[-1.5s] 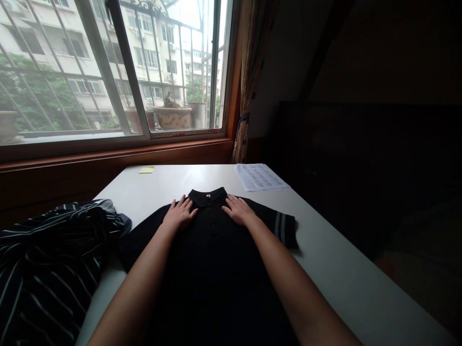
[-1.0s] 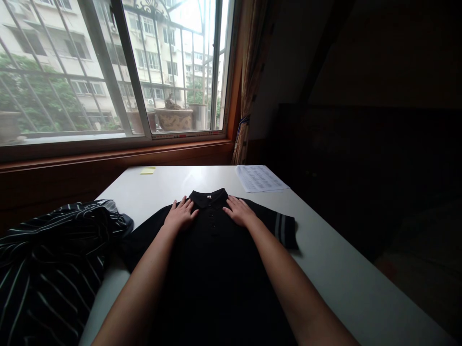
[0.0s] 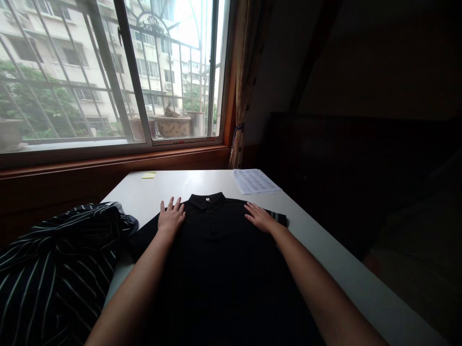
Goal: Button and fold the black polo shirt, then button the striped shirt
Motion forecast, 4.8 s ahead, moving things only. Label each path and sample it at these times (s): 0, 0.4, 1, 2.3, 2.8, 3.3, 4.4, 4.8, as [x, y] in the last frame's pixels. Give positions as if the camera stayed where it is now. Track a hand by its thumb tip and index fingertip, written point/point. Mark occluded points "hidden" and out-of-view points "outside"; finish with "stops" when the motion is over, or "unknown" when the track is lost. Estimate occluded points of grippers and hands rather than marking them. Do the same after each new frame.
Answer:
black polo shirt: [217, 269] [221, 275] [223, 269] [219, 275] stops
left hand: [183, 213]/[186, 204] [207, 239]/[208, 225] [214, 255]/[213, 234] unknown
right hand: [245, 216]/[245, 206] [263, 221]/[261, 213] [265, 220]/[262, 209] [299, 288]/[294, 261] [316, 303]/[301, 274] [322, 299]/[303, 267] [242, 221]/[247, 210] [244, 219]/[246, 209]

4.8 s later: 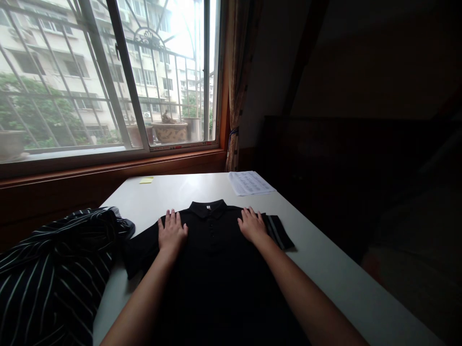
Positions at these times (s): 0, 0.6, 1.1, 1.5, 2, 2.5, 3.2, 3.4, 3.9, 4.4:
left hand: [186, 225]/[180, 214] [195, 222]/[190, 212] [195, 220]/[188, 211] unknown
right hand: [238, 220]/[240, 210] [222, 216]/[226, 208] [225, 215]/[228, 207] [228, 217]/[230, 208] [271, 218]/[272, 214] [280, 219]/[284, 221] [273, 214]/[270, 213] [245, 217]/[245, 208] [232, 221]/[235, 211] [256, 222]/[257, 213]

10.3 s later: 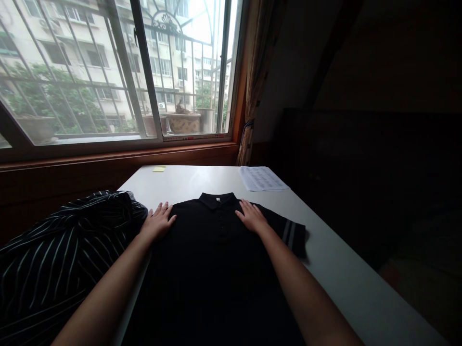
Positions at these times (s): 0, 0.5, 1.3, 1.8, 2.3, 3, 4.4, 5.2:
black polo shirt: [215, 266] [215, 266] [215, 267] [218, 266] [217, 266] [219, 261] [219, 256] [222, 269]
left hand: [175, 216]/[172, 206] [175, 216]/[171, 209] [175, 214]/[172, 203] [194, 216]/[191, 207] [193, 214]/[189, 204] [194, 209]/[190, 200] [197, 208]/[199, 201] [195, 270]/[199, 246]

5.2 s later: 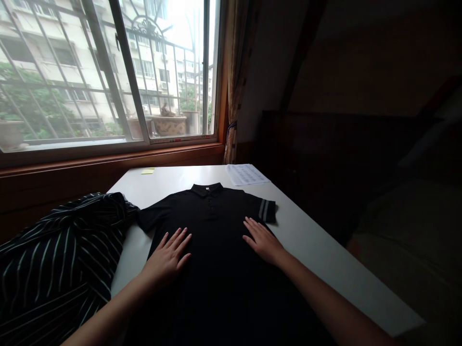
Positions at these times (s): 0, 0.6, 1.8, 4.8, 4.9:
black polo shirt: [214, 253] [215, 259] [214, 262] [211, 269] [212, 269]
left hand: [190, 255]/[193, 236] [181, 307]/[190, 274] [148, 326]/[164, 313] [253, 266]/[255, 246] [261, 254]/[260, 238]
right hand: [244, 237]/[243, 222] [268, 270]/[261, 246] [279, 312]/[269, 276] [270, 218]/[272, 215] [273, 217]/[275, 218]

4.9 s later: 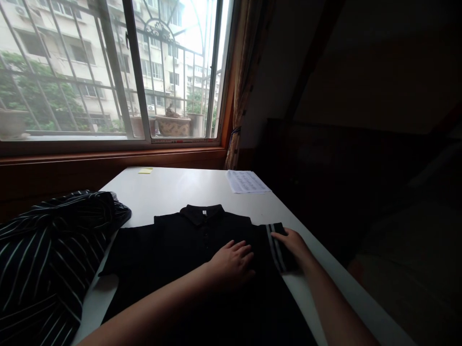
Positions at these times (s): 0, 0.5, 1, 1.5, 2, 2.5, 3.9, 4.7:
black polo shirt: [201, 284] [202, 279] [203, 279] [202, 278] [202, 278] [201, 277] [200, 275] [202, 272]
left hand: [256, 274]/[256, 255] [252, 235]/[249, 222] [265, 266]/[268, 267] [268, 270]/[280, 269] [247, 234]/[252, 229] [242, 229]/[246, 219] [250, 236]/[251, 224] unknown
right hand: [272, 231]/[274, 232] [281, 223]/[281, 224] [281, 222]/[280, 222] [273, 225]/[272, 222] [271, 225]/[269, 223] [252, 241]/[248, 232] [272, 276]/[274, 270] [268, 276]/[276, 272]

